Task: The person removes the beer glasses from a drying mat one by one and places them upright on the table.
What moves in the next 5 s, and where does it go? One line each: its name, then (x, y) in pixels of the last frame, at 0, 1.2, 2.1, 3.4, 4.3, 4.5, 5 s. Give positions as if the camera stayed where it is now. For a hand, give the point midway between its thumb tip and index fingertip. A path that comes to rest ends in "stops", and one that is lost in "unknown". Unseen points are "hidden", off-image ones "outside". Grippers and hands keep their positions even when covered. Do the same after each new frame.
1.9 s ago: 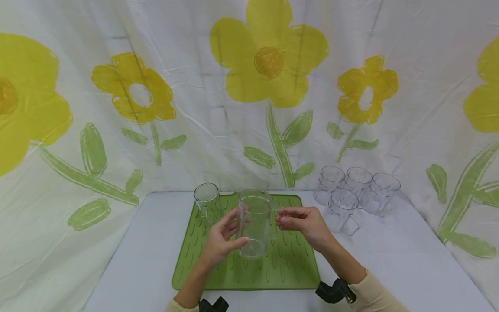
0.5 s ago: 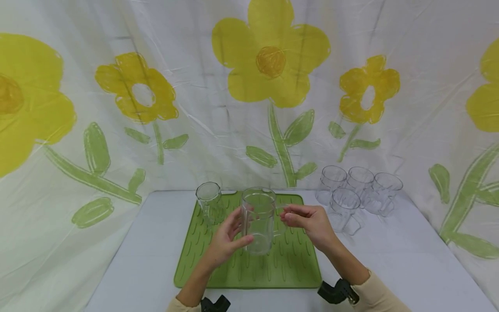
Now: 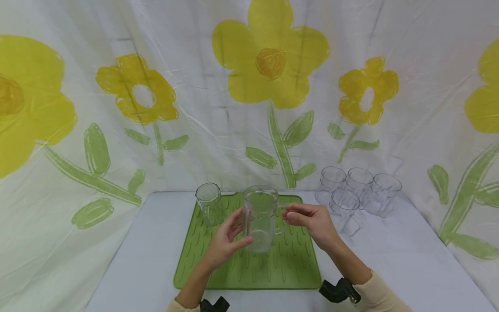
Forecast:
clear beer mug with handle: (260, 219) (278, 202) (300, 190) (338, 180) (363, 180) (370, 181) (387, 185)
left hand: (246, 222) (235, 232) (214, 237) (192, 253) (183, 265) (184, 267) (184, 269)
right hand: (283, 212) (302, 201) (323, 195) (363, 190) (388, 191) (394, 193) (411, 197)

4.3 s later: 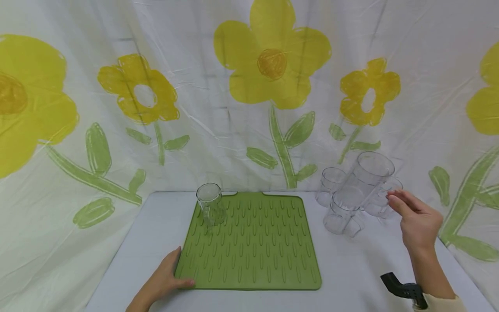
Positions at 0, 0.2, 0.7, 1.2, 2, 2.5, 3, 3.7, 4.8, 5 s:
clear beer mug with handle: (364, 181) (371, 182) (388, 187) (395, 194) (376, 209) (370, 216) stops
right hand: (390, 192) (396, 194) (412, 198) (420, 209) (397, 223) (387, 227) (384, 230) (382, 232) (393, 217) (385, 214)

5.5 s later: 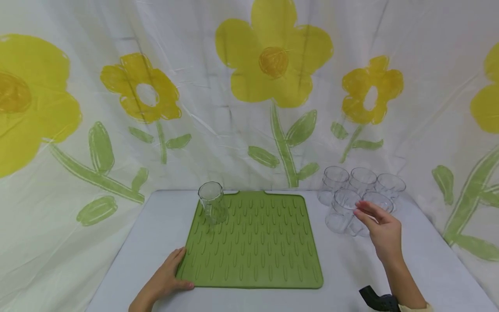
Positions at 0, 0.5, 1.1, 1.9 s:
right hand: (354, 208) (308, 202) (262, 205) unknown

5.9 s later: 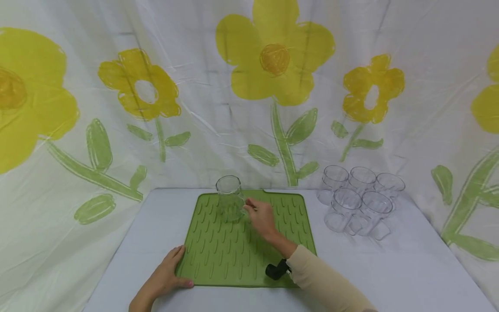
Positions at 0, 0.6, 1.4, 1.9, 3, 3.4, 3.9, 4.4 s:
clear beer mug with handle: (230, 198) (235, 193) (248, 185) (260, 194) (263, 199) stops
right hand: (241, 203) (247, 197) (264, 189) (277, 199) (281, 205) (281, 206) (283, 208) (282, 210)

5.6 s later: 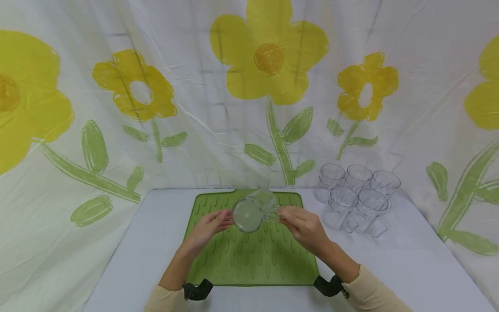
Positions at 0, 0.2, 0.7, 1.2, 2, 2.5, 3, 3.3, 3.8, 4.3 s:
clear beer mug with handle: (255, 210) (254, 212) (251, 215) (249, 219) (247, 223) (247, 222) (245, 220) (245, 219) (247, 222) (249, 226)
left hand: (227, 212) (229, 212) (235, 211) (235, 211) (237, 215) (238, 214) (237, 216) (238, 218) (237, 219) (241, 223)
right hand: (275, 218) (274, 220) (271, 223) (269, 228) (266, 229) (266, 229) (265, 233) (263, 229) (271, 216) (274, 212)

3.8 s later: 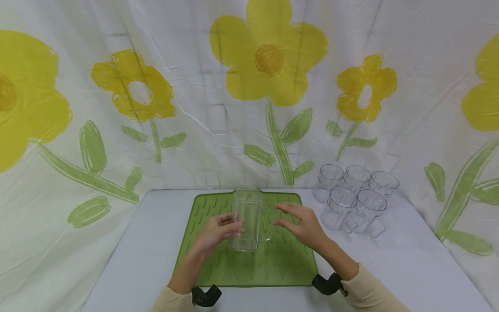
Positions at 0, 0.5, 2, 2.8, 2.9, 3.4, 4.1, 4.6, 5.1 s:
clear beer mug with handle: (246, 223) (249, 226) (254, 229) (256, 227) (256, 227) (265, 217) (278, 204) (289, 198) (302, 191)
left hand: (237, 219) (241, 224) (245, 228) (246, 228) (247, 228) (246, 229) (235, 232) (221, 233) (210, 237)
right hand: (271, 216) (274, 213) (275, 221) (278, 220) (278, 220) (288, 213) (300, 204) (313, 199) (325, 195)

